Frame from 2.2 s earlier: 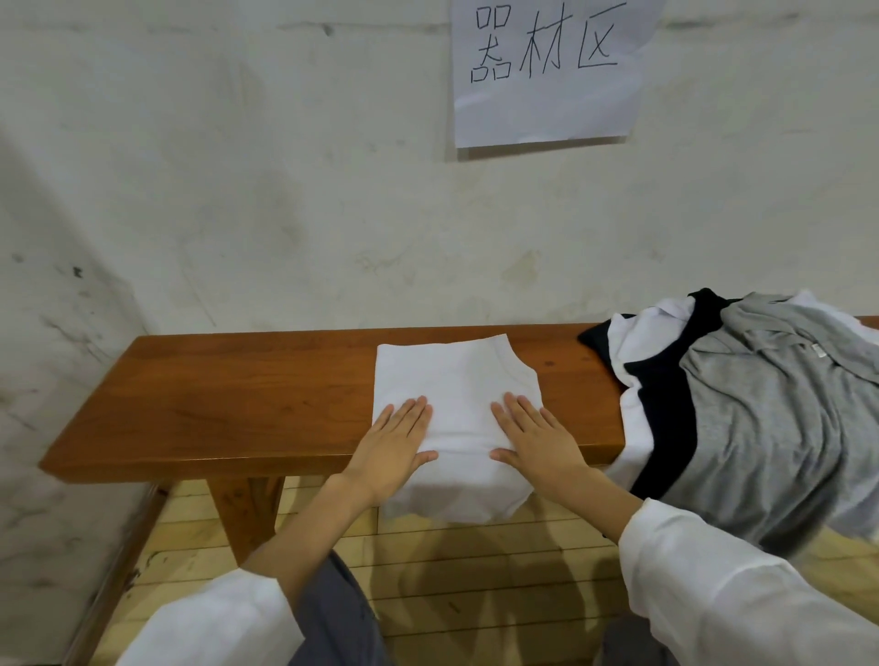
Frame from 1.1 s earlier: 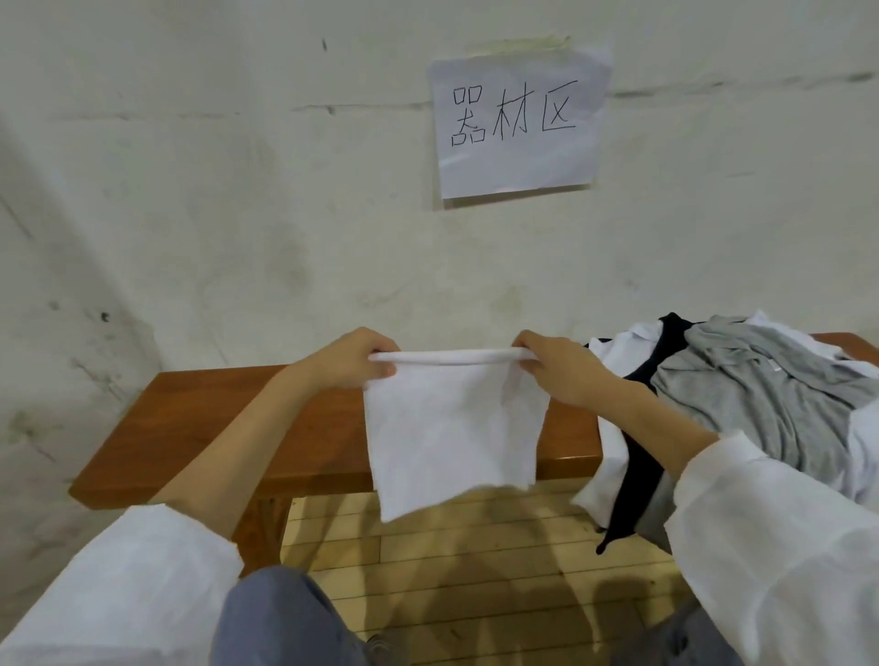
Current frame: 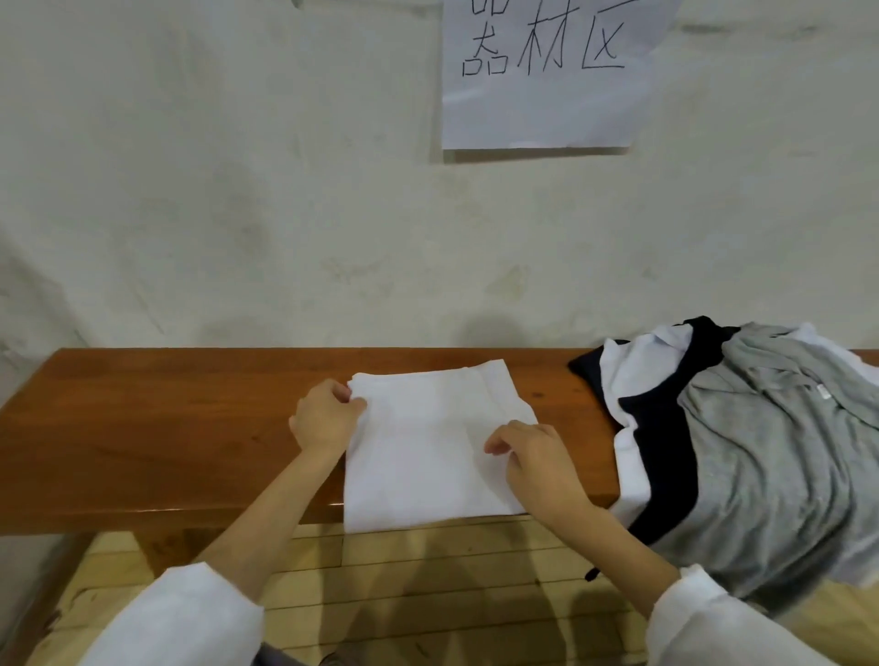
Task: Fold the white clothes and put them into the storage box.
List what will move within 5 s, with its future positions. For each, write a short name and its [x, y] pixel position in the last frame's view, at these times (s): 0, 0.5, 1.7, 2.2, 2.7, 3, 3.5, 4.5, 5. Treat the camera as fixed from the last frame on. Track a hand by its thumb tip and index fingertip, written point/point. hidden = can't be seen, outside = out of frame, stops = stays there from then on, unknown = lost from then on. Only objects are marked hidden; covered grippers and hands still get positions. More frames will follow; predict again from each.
white tank top: [434, 445] [444, 445] [436, 438] [438, 445] [676, 554] outside outside outside outside
left hand: [358, 395]/[351, 398] [387, 424]/[391, 420] [370, 425]/[344, 429] [387, 434]/[370, 401] [579, 510]/[597, 442] outside outside outside outside
right hand: [511, 442]/[485, 439] [457, 403]/[465, 396] [508, 407]/[530, 383] [514, 427]/[518, 385] [714, 508]/[689, 467] outside outside outside outside

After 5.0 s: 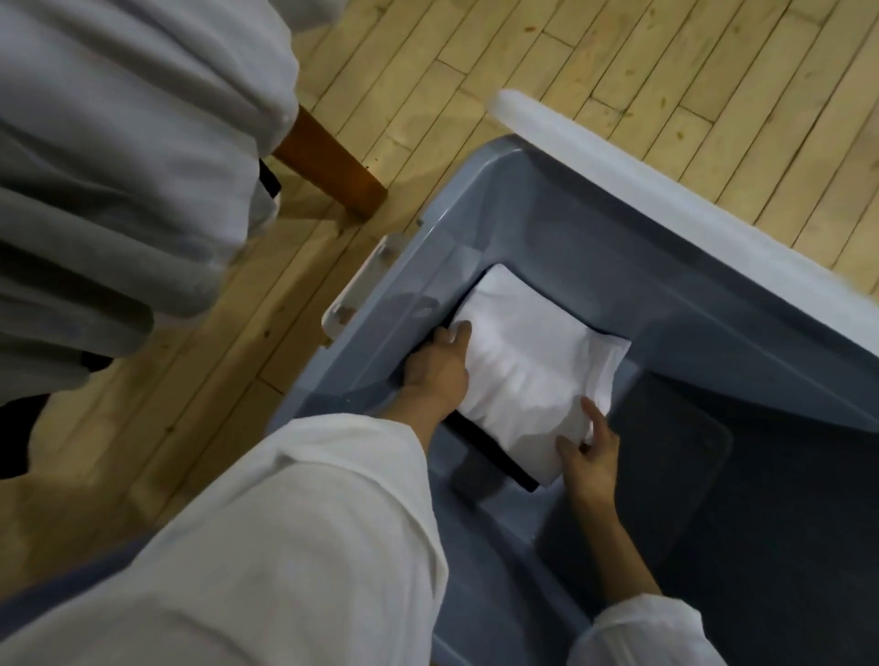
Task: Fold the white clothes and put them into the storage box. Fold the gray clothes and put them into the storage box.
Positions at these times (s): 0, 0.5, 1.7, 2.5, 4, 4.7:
white tank top: [533, 371] [517, 375] [535, 534] hidden hidden hidden
gray tank top: [82, 275] [82, 275] [82, 275] [82, 275] outside outside
left hand: [454, 366]/[462, 319] [448, 391]/[455, 349] [310, 378]/[337, 394] unknown
right hand: [563, 438]/[581, 399] [558, 424]/[572, 385] [287, 340]/[333, 352] unknown

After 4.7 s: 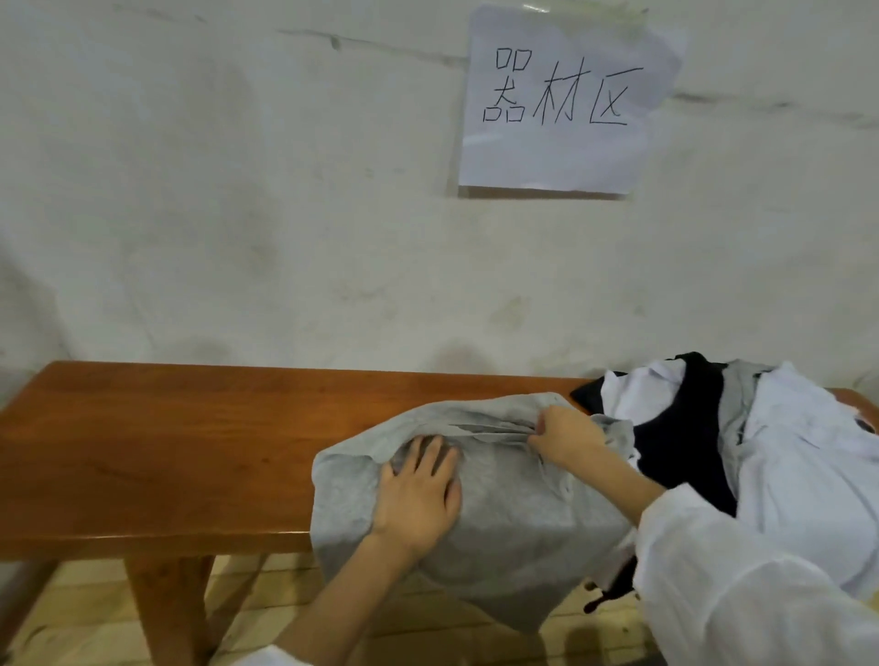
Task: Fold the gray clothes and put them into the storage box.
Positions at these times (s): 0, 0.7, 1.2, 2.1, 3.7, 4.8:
gray tank top: [474, 501] [461, 479] [436, 479] [444, 480] [435, 486] [470, 513]
left hand: [457, 471]/[457, 439] [422, 432]/[394, 399] [364, 393]/[344, 381] [361, 440]/[344, 413] [348, 625]/[350, 594] [268, 485]/[267, 482]
right hand: [534, 435]/[546, 442] [515, 453]/[546, 425] [494, 419]/[509, 387] [507, 445]/[539, 411] [548, 604]/[552, 604] [669, 482]/[658, 487]

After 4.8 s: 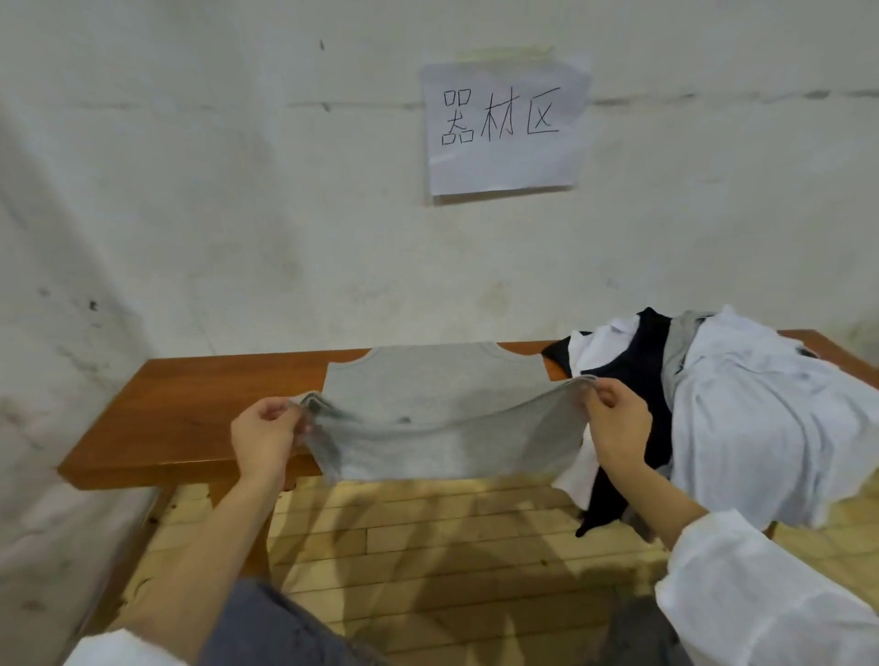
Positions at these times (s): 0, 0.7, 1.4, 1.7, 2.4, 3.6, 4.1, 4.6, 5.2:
gray tank top: [442, 419] [442, 402] [436, 400] [435, 396] [439, 403] [437, 411] [438, 407] [441, 408] [433, 394]
left hand: [302, 402]/[301, 403] [291, 346]/[300, 356] [336, 432]/[322, 438] [304, 395]/[316, 395] [332, 449]/[333, 459] [327, 371]/[322, 362] [386, 401]/[378, 400] [364, 470]/[365, 466] [314, 416]/[320, 421]
right hand: [589, 386]/[582, 391] [568, 344]/[568, 360] [484, 405]/[506, 392] [483, 408]/[504, 386] [493, 414]/[508, 389] [513, 376]/[542, 357] [488, 396]/[498, 376] [523, 442]/[518, 454] [567, 391]/[549, 394]

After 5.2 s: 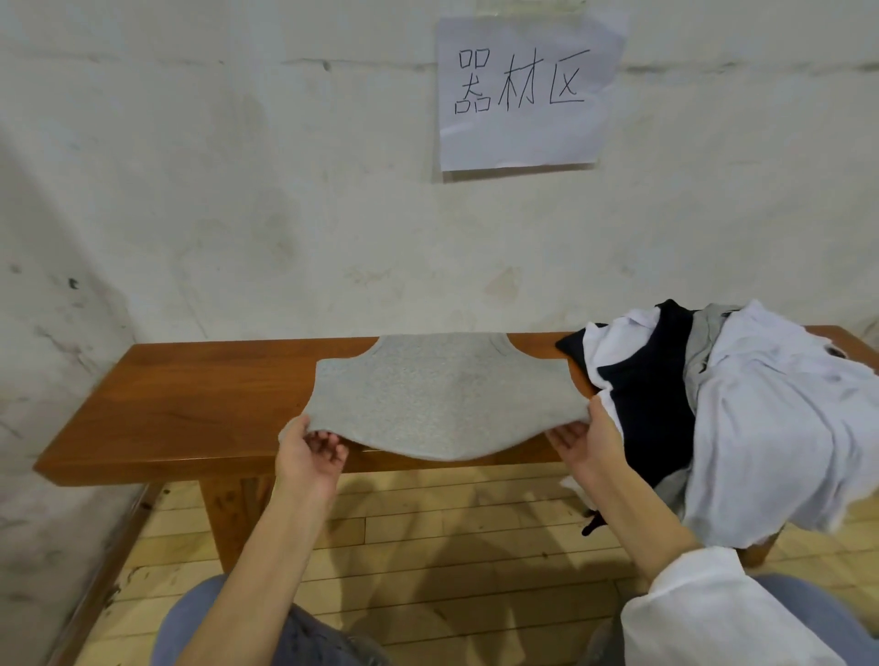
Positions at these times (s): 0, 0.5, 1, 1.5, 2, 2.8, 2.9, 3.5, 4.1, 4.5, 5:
gray tank top: [442, 395] [447, 417] [452, 418] [442, 407] [438, 405] [444, 418] [445, 415] [448, 424] [451, 435] [457, 430] [460, 298]
left hand: [313, 416]/[320, 423] [250, 381]/[270, 381] [283, 375]/[301, 380] [375, 364]/[380, 358] [421, 399]/[407, 390] [448, 449]/[439, 387] [446, 449]/[432, 383] [436, 455]/[431, 403] [421, 421]/[419, 419] [421, 369]/[412, 367] [395, 275]/[405, 264]
right hand: [588, 394]/[567, 397] [659, 377]/[637, 384] [634, 372]/[616, 382] [533, 372]/[535, 363] [457, 410]/[472, 376] [474, 417]/[474, 378] [472, 432]/[478, 385] [483, 443]/[494, 418] [496, 430]/[511, 443] [506, 373]/[521, 383] [528, 289]/[515, 277]

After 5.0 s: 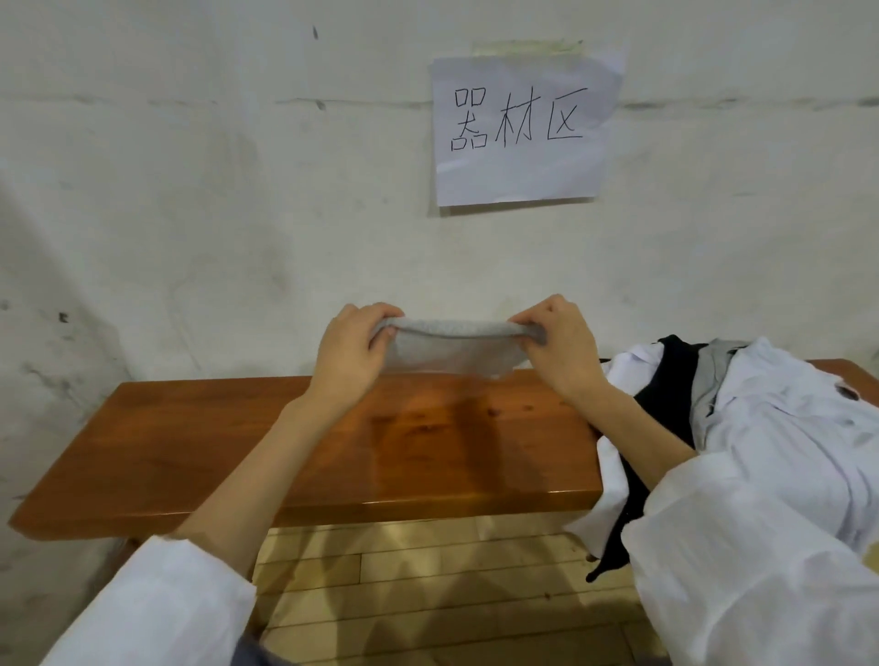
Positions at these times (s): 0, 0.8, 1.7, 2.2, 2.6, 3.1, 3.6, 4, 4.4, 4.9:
gray tank top: [456, 346] [446, 451] [448, 438] [442, 438] [445, 445] [453, 466] [781, 589] outside outside outside
left hand: [387, 325]/[398, 312] [380, 403]/[371, 397] [365, 380]/[366, 373] [423, 445]/[418, 418] [389, 442]/[365, 451] [415, 466]/[406, 402] [707, 535]/[748, 525] outside outside outside
right hand: [527, 336]/[513, 322] [497, 430]/[482, 419] [481, 370]/[496, 375] [466, 435]/[475, 409] [499, 426]/[524, 416] [507, 453]/[495, 439] outside/[854, 580] outside outside outside

